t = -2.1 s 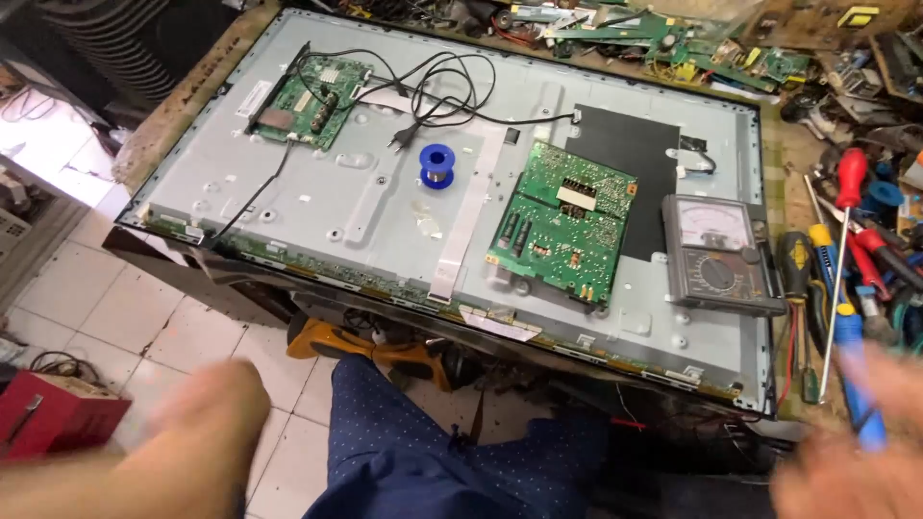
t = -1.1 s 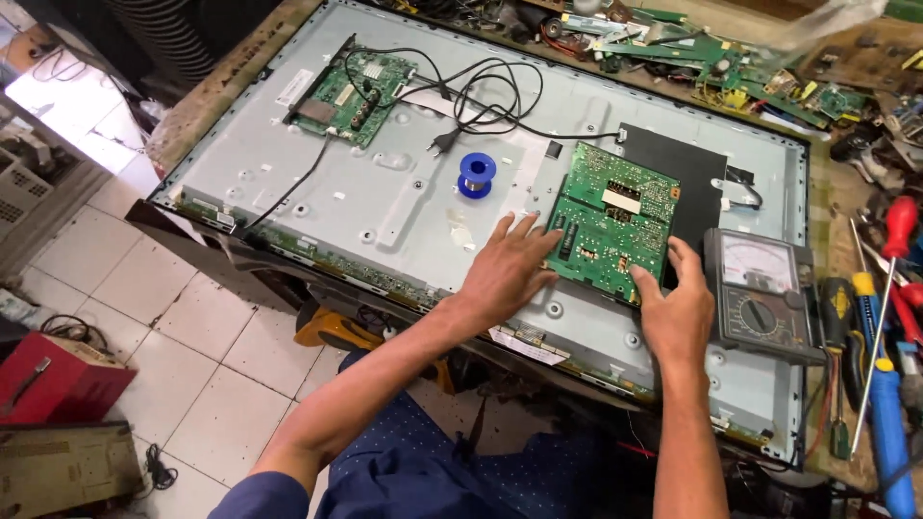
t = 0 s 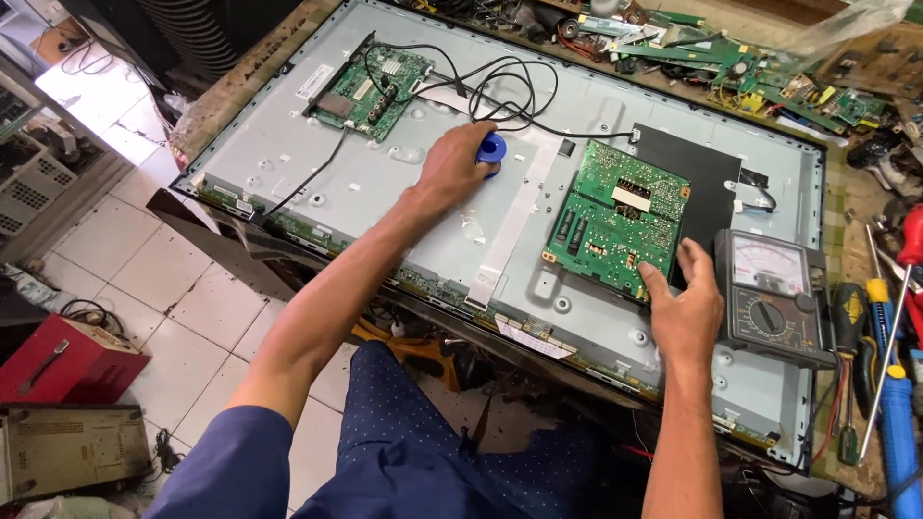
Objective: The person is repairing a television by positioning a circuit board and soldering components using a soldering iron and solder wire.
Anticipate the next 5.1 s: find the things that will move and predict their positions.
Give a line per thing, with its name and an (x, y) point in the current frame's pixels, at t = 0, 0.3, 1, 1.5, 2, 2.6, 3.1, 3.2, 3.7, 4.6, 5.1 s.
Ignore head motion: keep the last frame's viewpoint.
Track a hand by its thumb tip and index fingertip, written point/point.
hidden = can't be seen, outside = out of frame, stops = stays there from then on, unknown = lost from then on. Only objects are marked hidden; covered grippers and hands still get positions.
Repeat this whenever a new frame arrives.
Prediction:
large green power supply circuit board: (620, 222) (619, 220) (619, 218) (625, 210) (630, 206) (628, 203) (627, 205) (630, 203) (630, 205) (621, 214) (623, 213)
left hand: (496, 168)/(495, 128) (492, 165)/(493, 117) (556, 261)/(543, 245) (550, 266)/(546, 241) stops
right hand: (642, 266)/(685, 241) (642, 266)/(686, 239) (648, 271)/(688, 241) (657, 272)/(694, 235) (666, 277)/(703, 232) (666, 280)/(706, 232) (664, 281)/(705, 234) (663, 281)/(703, 234) (660, 286)/(697, 238) (657, 290)/(693, 248) (658, 290)/(696, 246)

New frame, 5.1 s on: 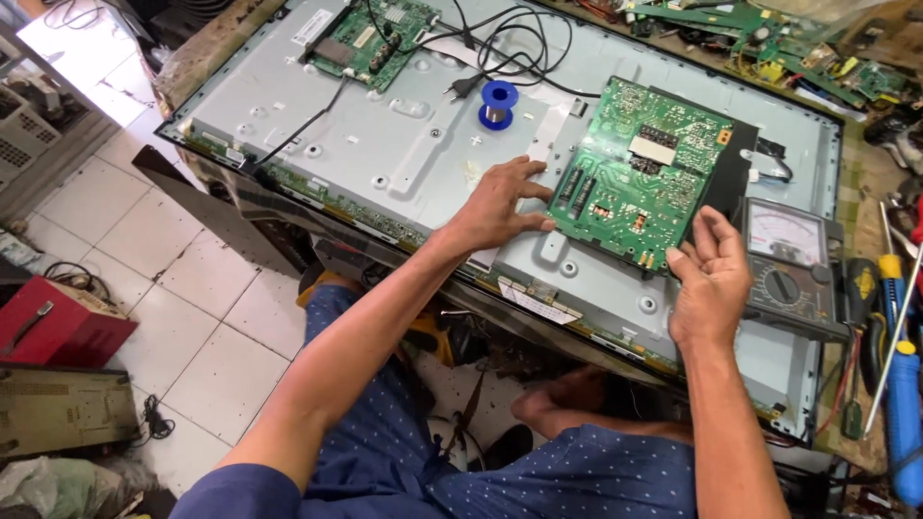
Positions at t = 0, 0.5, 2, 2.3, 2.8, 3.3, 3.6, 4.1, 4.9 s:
large green power supply circuit board: (639, 173) (639, 163) (637, 162) (639, 163) (646, 167) (657, 154) stops
left hand: (554, 224)/(555, 197) (553, 222)/(555, 200) (548, 219)/(551, 192) (549, 222)/(559, 181) (552, 221)/(565, 178) (551, 217)/(566, 169) (552, 216)/(567, 168) (550, 214)/(566, 161) (562, 173)/(579, 146)
right hand: (670, 255)/(714, 208) (670, 254)/(706, 209) (668, 251)/(700, 209) (668, 252)/(702, 213) (678, 249)/(722, 214) (681, 241)/(725, 207) stops

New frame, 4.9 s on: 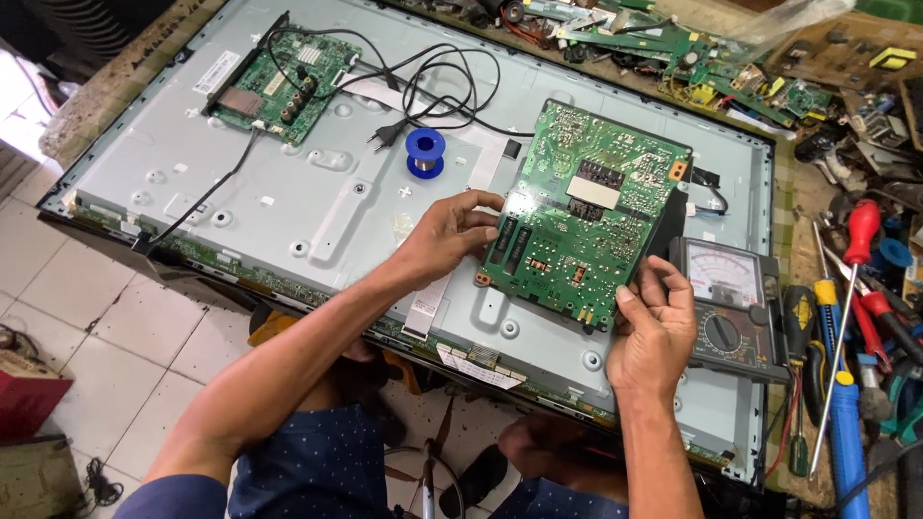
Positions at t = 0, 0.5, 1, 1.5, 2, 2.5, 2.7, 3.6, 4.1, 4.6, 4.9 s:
large green power supply circuit board: (584, 212) (576, 216) (577, 215) (582, 210) (586, 208) (592, 200) (592, 201) (569, 215) (555, 220) (548, 228) (546, 230)
grey analog multimeter: (728, 308) (728, 308) (728, 308) (728, 308) (728, 308) (728, 308) (728, 308) (728, 308) (728, 307) (737, 285) (730, 284)
left hand: (493, 235)/(509, 205) (491, 235)/(506, 207) (489, 237)/(506, 206) (488, 238)/(507, 193) (488, 234)/(505, 190) (489, 229)/(506, 185) (490, 228)/(507, 185) (482, 229)/(501, 187) (479, 227)/(493, 188) (484, 225)/(496, 195) (484, 218)/(497, 210)
right hand: (620, 294)/(657, 266) (618, 293)/(651, 263) (614, 294)/(649, 261) (617, 293)/(652, 262) (627, 290)/(648, 257) (627, 288)/(638, 255) (623, 288)/(637, 254) (602, 295)/(610, 265) (664, 333)/(769, 296) (707, 314)/(796, 271) (857, 301)/(872, 287)

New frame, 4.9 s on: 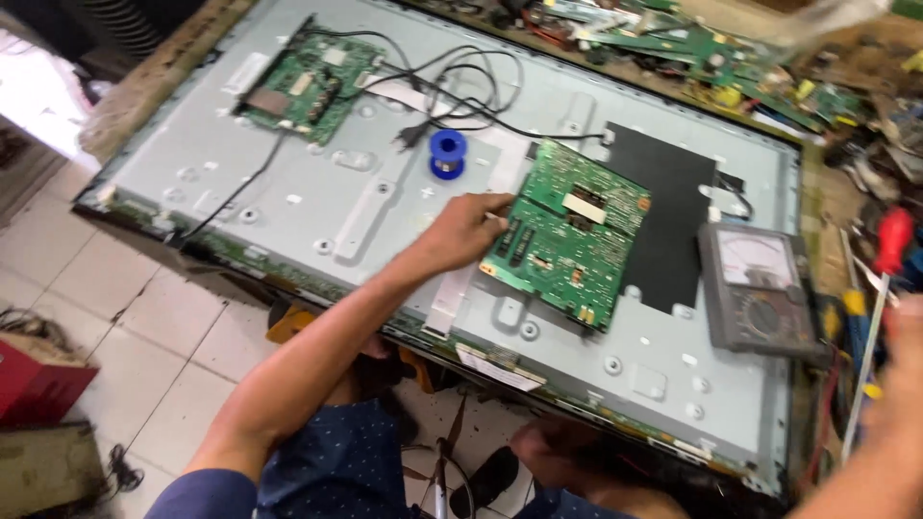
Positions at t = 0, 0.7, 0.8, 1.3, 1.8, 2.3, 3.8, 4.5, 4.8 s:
large green power supply circuit board: (568, 232) (570, 233) (570, 233) (573, 233) (575, 233) (587, 219) (569, 233) stops
left hand: (505, 220)/(518, 211) (456, 177)/(438, 124) (458, 179)/(436, 122) (502, 257)/(493, 239) (488, 266)/(492, 244) (486, 271)/(487, 253) (489, 267)/(483, 251) (458, 183)/(436, 130) (460, 165)/(441, 132)
right hand: (891, 311)/(906, 296) (842, 318)/(879, 284) (808, 312)/(842, 280) (620, 296)/(654, 268) (608, 304)/(646, 277) (608, 301)/(654, 277) (613, 298)/(647, 270) (612, 302)/(646, 271) (605, 309)/(641, 276)

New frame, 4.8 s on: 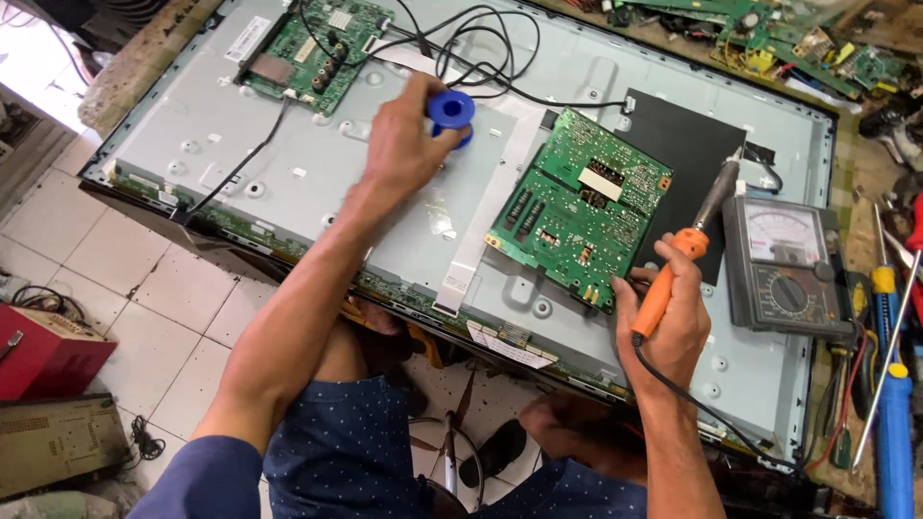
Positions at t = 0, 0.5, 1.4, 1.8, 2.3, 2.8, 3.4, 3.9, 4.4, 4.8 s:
blue spool of solder wire: (450, 118) (474, 201) (528, 264) (523, 262) (524, 258) (541, 263) (561, 263) (567, 260) (544, 248) (490, 201)
orange-handled soldering iron: (687, 248) (700, 250) (632, 265) (659, 272) (738, 293) (761, 329) (731, 317) (724, 309) (733, 308) (689, 238)
left hand: (467, 133)/(447, 97) (494, 218)/(489, 177) (549, 292)/(554, 236) (552, 293)/(549, 237) (538, 281)/(540, 232) (553, 273)/(554, 239) (550, 267)/(569, 238) (550, 266)/(572, 237) (546, 263)/(553, 218) (510, 215)/(498, 183)
right hand: (618, 284)/(658, 248) (632, 275)/(675, 249) (583, 289)/(603, 279) (613, 293)/(632, 292) (721, 332)/(736, 303) (797, 343)/(790, 340) (762, 323)/(760, 320) (753, 316)/(749, 314) (752, 322)/(756, 307) (619, 274)/(667, 235)

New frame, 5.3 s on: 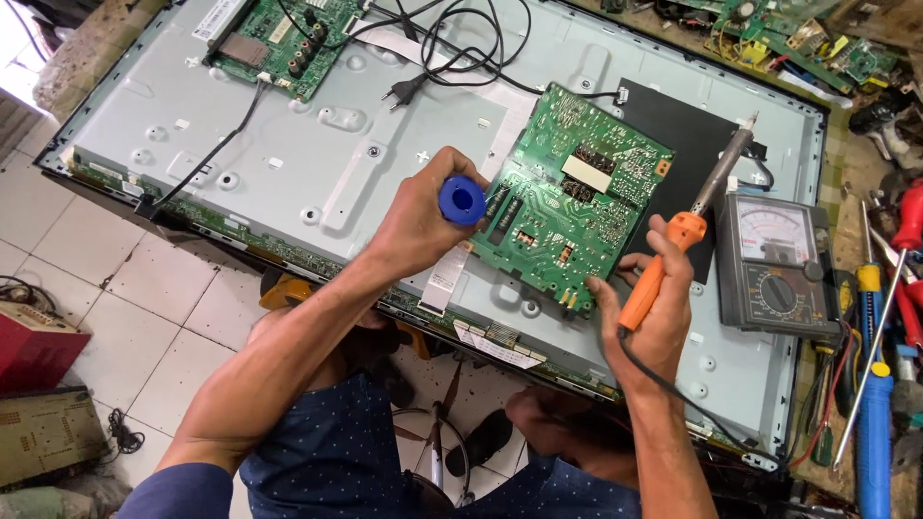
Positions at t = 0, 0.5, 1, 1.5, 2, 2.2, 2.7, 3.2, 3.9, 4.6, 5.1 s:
large green power supply circuit board: (571, 196) (546, 209) (584, 191) (568, 213) stops
blue spool of solder wire: (461, 202) (440, 205) (456, 210) (463, 200) (490, 234) (504, 251) (512, 257) (525, 254) (537, 253) stops
orange-handled soldering iron: (684, 234) (652, 242) (681, 250) (675, 250) (700, 310) (708, 310) (697, 298) (692, 295) stops
left hand: (480, 223)/(476, 183) (457, 231)/(455, 190) (481, 223)/(478, 187) (480, 228)/(480, 186) (521, 234)/(509, 204) (519, 247)/(525, 230) (522, 253)/(534, 237) (525, 241)/(543, 233) (535, 234)/(554, 232) stops
right hand: (594, 273)/(653, 234) (576, 286)/(624, 245) (595, 290)/(652, 252) (595, 294)/(645, 255) (732, 325)/(734, 313) (746, 320)/(738, 321) (735, 305)/(729, 311) (731, 301)/(727, 307) stops

